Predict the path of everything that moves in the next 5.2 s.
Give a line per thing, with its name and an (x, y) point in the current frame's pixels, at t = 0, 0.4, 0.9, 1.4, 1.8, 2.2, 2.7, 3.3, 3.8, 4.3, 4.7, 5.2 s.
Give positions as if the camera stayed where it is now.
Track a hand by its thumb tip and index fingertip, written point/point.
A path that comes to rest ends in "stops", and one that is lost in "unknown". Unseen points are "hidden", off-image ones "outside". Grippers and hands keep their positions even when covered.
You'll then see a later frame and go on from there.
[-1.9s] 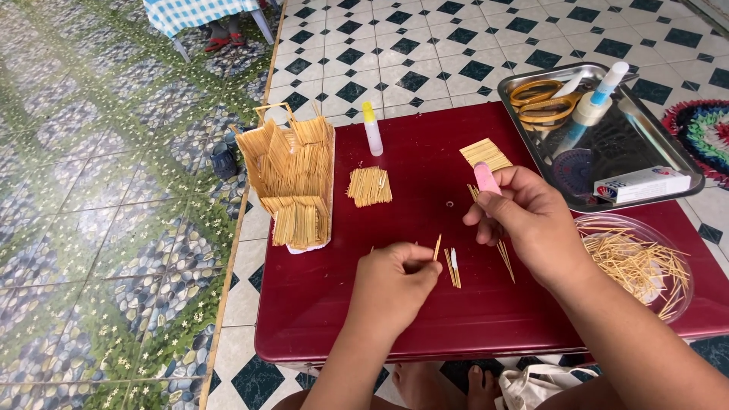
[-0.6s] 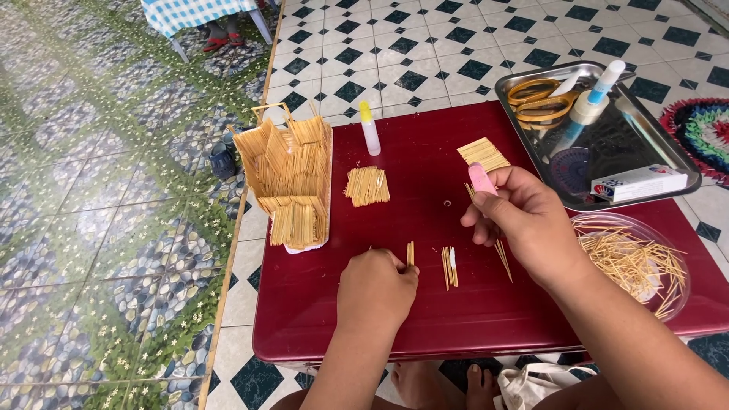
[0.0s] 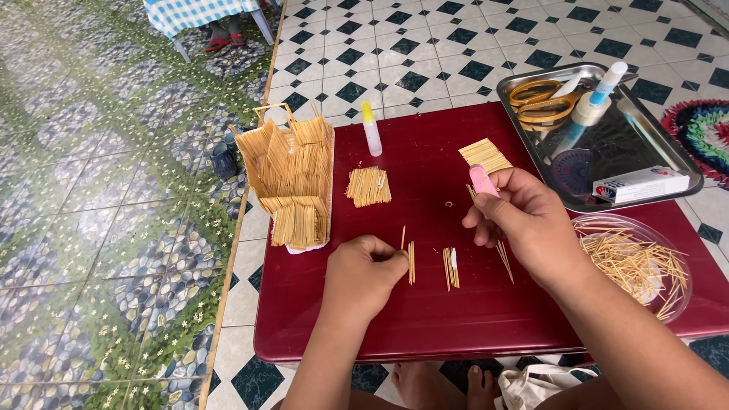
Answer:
wooden toothpick: (402, 244) (413, 255) (411, 258) (407, 258) (405, 259) (404, 258) (396, 259) (420, 233) (421, 242) (421, 243) (416, 231) (409, 232)
left hand: (399, 262)/(399, 262) (414, 265)/(409, 258) (408, 262)/(401, 264) (402, 266)/(399, 273) (400, 269)/(396, 273) (396, 260)/(393, 268) (392, 266)/(388, 271) (416, 240)/(418, 224) (418, 239)/(419, 237) (418, 239)/(418, 239) (413, 232)/(414, 230) (411, 244)/(414, 227)

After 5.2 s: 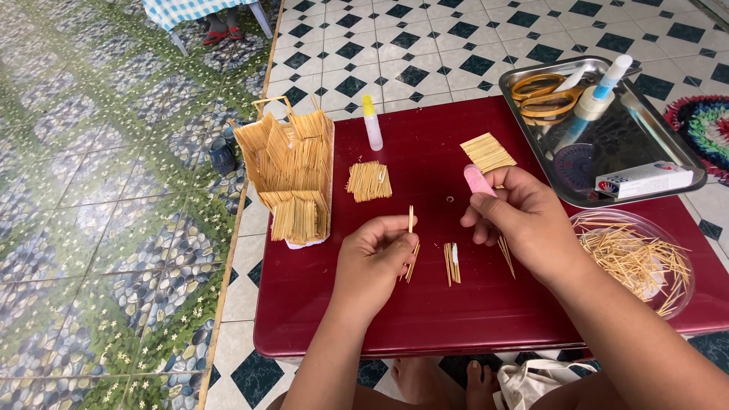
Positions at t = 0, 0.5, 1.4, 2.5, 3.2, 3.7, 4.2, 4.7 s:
wooden toothpick: (410, 227) (415, 237) (408, 236) (408, 257) stops
left hand: (412, 239)/(415, 221) (418, 240)/(422, 233) (415, 243)/(411, 236) (415, 263)/(400, 254) (367, 266)/(358, 273) (363, 267)/(365, 272) (367, 268)/(368, 266) (367, 264)/(362, 254)

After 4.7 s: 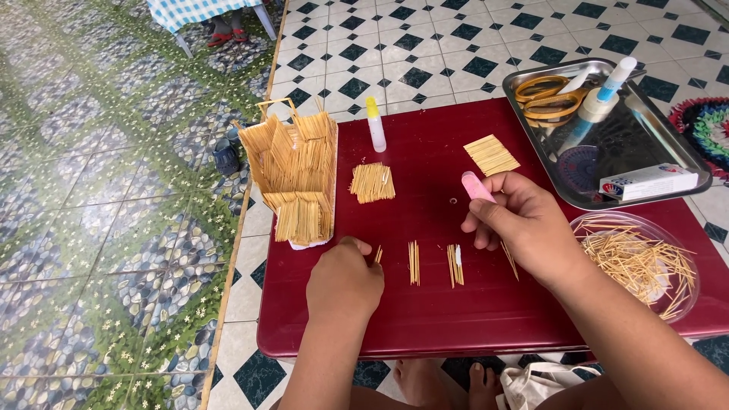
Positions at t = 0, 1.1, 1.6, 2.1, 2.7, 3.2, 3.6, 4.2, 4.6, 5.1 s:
pink nail file: (476, 189) (453, 236) (467, 204) (459, 231) (480, 191) (456, 231) (471, 201) (468, 207) (493, 185) (489, 185)
wooden toothpick: (377, 257) (436, 246) (437, 242) (435, 252) (430, 245) (424, 232) (436, 242) (433, 241) (435, 249) (445, 261)
left hand: (370, 266)/(365, 256) (438, 249)/(439, 247) (442, 252)/(440, 247) (436, 252)/(441, 248) (432, 251)/(438, 248) (433, 246)/(432, 243) (439, 253)/(439, 251) (435, 248)/(440, 249) (434, 263)/(438, 262) (444, 272)/(447, 262)
right hand: (474, 205)/(472, 199) (451, 246)/(452, 254) (466, 216)/(463, 226) (456, 243)/(457, 248) (480, 205)/(474, 204) (456, 241)/(447, 248) (466, 220)/(465, 226) (467, 216)/(462, 220) (490, 194)/(487, 201) (485, 191)/(485, 208)

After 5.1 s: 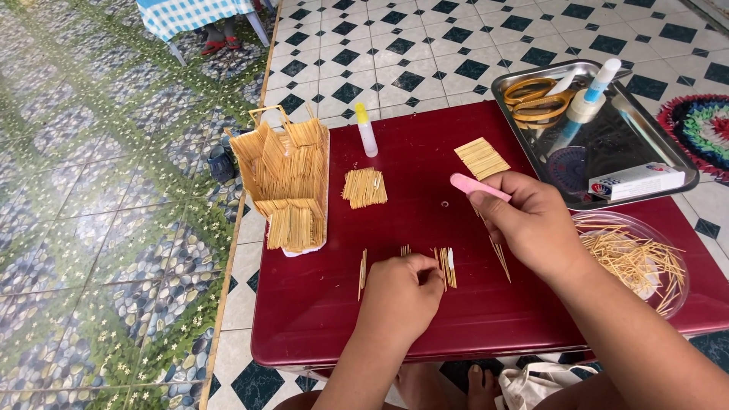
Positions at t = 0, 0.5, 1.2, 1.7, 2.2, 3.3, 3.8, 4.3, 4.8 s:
pink nail file: (480, 188) (479, 189) (478, 190) (464, 204) (442, 238) (440, 233) (442, 239) (446, 225) (453, 218)
wooden toothpick: (364, 271) (366, 266) (368, 259) (400, 230) (423, 236) (421, 237) (408, 245) (423, 247) (422, 240)
left hand: (437, 275)/(441, 265) (384, 256)/(385, 253) (361, 268)/(357, 275) (401, 243)/(398, 229) (427, 251)/(426, 247) (425, 252)/(422, 245) (415, 239)/(414, 248) (429, 253)/(427, 249) (421, 248)/(430, 250)
right hand: (476, 194)/(476, 211) (477, 196)/(474, 206) (474, 200)/(474, 211) (461, 214)/(460, 221) (438, 245)/(436, 251) (439, 242)/(429, 244) (444, 247)/(427, 248) (447, 230)/(443, 237) (454, 224)/(449, 229)

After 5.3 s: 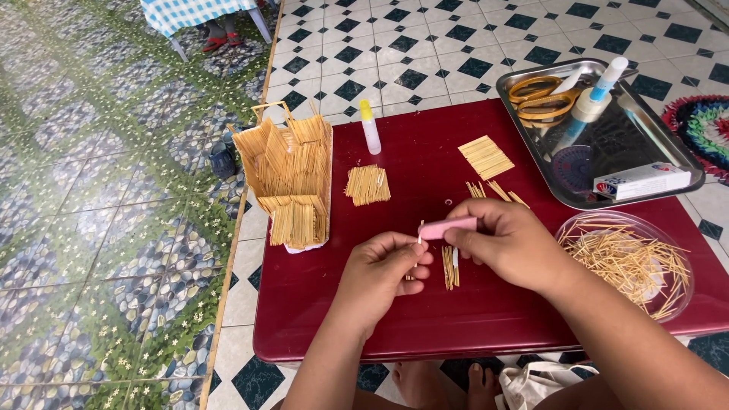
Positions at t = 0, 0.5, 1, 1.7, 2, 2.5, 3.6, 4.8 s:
pink nail file: (448, 228) (461, 210) (463, 208) (460, 211) (460, 212) (458, 214) (453, 225) (444, 237)
wooden toothpick: (419, 240) (406, 264) stops
wooden toothpick: hidden hidden hidden (366, 266) (366, 269) (388, 242) (426, 249) (409, 239)
left hand: (421, 247)/(427, 248) (403, 270)/(401, 262) (361, 272)/(349, 272) (360, 273)/(359, 275) (360, 277)/(357, 266) (391, 253)/(397, 245) (429, 255)/(436, 249) (425, 256)/(424, 253)
right hand: (449, 235)/(445, 236) (461, 218)/(458, 220) (464, 216)/(461, 219) (462, 219)/(457, 220) (461, 220)/(457, 221) (461, 221)/(456, 225) (454, 234)/(441, 234) (446, 245)/(443, 253)

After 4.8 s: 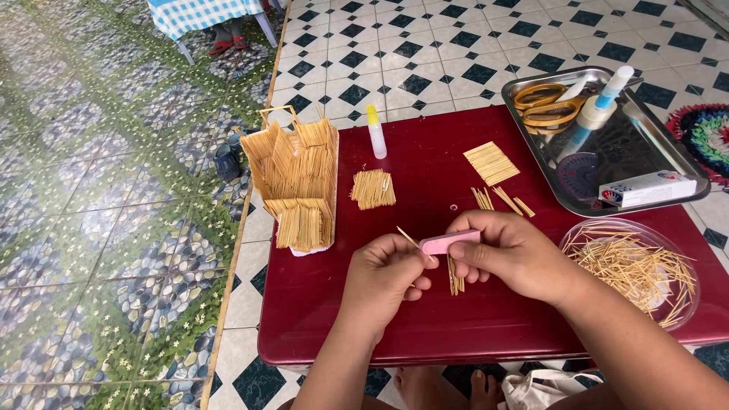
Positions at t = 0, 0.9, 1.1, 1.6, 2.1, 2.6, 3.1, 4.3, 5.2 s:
pink nail file: (450, 241) (465, 219) (451, 234) (480, 201) (475, 206) (472, 209) (454, 236) (462, 214) (465, 214)
wooden toothpick: (415, 243) (431, 246) (433, 245) (412, 248) (406, 270) (406, 270) hidden hidden hidden
wooden toothpick: hidden hidden hidden hidden (383, 265) (384, 262) (435, 238) (427, 244) (434, 251)
left hand: (430, 260)/(430, 256) (434, 271)/(436, 266) (436, 269)/(435, 266) (416, 263)/(413, 267) (400, 269)/(391, 267) (376, 273)/(375, 277) (435, 256)/(438, 244) (431, 257)/(427, 253) (440, 262)/(438, 255)
right hand: (452, 249)/(449, 257) (467, 225)/(460, 228) (454, 243)/(448, 244) (479, 206)/(476, 209) (476, 212)/(471, 215) (472, 215)/(469, 218) (454, 243)/(447, 245) (460, 223)/(455, 224) (466, 220)/(461, 227)

